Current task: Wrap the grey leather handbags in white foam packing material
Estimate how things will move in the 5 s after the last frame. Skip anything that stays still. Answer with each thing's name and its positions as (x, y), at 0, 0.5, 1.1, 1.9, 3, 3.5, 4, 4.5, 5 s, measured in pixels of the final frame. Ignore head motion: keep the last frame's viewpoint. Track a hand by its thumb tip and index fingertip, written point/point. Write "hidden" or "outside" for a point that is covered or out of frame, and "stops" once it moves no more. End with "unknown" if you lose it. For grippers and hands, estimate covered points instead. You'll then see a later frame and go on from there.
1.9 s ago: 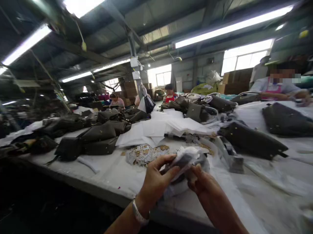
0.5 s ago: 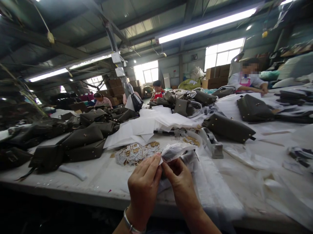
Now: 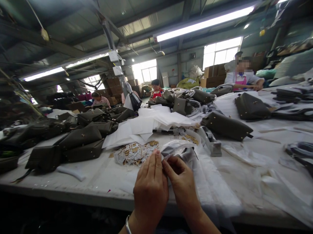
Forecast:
grey handbag with wrapped strap: (177, 162) (172, 165) (166, 164) (165, 163) (165, 161) (169, 163) (169, 162) (171, 161) (166, 165)
piece of clear tape: hidden hidden hidden (219, 149) (161, 153) hidden hidden hidden hidden
left hand: (160, 171)/(161, 151) (160, 163)/(159, 153) (156, 153)/(149, 148) (154, 152)/(149, 149) (159, 157)/(155, 150) (161, 158)/(153, 152) (160, 162)/(154, 155) (160, 158)/(158, 155) (140, 159)/(146, 154)
right hand: (162, 163)/(164, 163) (165, 161)/(163, 163) (215, 134)/(215, 138) (217, 148)/(220, 151) (161, 154)/(165, 164) (169, 163)/(162, 162) (165, 160)/(161, 160) (168, 160)/(171, 146) (187, 162)/(186, 157)

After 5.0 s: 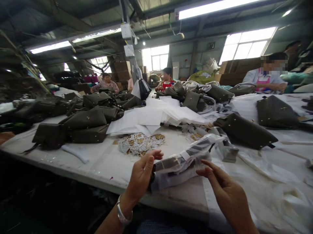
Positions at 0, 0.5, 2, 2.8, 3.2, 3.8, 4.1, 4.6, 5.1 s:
grey handbag with wrapped strap: (181, 168) (177, 166) (184, 179) (184, 179) (184, 179) (184, 179) (182, 170) (179, 169) (178, 168)
brown hang tag with string: hidden hidden (204, 213) (228, 206) (214, 195) (211, 197) (179, 183) (174, 180) (167, 181)
left hand: (151, 156)/(158, 151) (145, 142)/(143, 141) (208, 139)/(193, 123) (216, 143)/(210, 138) (216, 166)/(205, 139) (190, 159)/(186, 142) (159, 156)/(159, 154) (166, 174)/(169, 169) (145, 154)/(148, 150)
right hand: (207, 169)/(204, 161) (195, 175)/(187, 167) (217, 169)/(203, 158) (212, 169)/(201, 163) (210, 169)/(200, 165) (204, 168)/(196, 168) (173, 176)/(169, 179) (167, 170)/(165, 174) (166, 188)/(163, 172)

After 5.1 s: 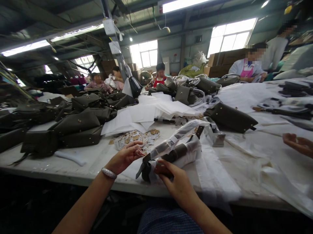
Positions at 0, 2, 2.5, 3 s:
grey handbag with wrapped strap: (171, 156) (184, 150) (184, 150) (169, 158)
brown hang tag with string: (162, 169) (151, 160) (147, 157) (124, 177)
right hand: (162, 175)/(158, 162) (153, 165)/(153, 142) (159, 161)/(157, 151) (160, 161)/(155, 149)

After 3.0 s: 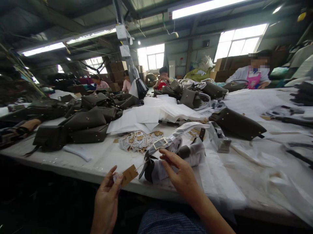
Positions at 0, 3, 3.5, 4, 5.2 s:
grey leather handbag with gold clasp: (238, 125) (235, 116) (253, 92) (245, 60) (176, 163)
right hand: (165, 162)/(160, 150) (232, 125)/(234, 113) (254, 91)/(256, 91) (270, 60)/(272, 58) (195, 181)/(185, 159)

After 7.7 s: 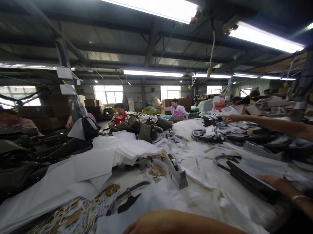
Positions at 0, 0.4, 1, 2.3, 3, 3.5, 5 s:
white foam sheet: (132, 220) outside outside outside outside outside hidden

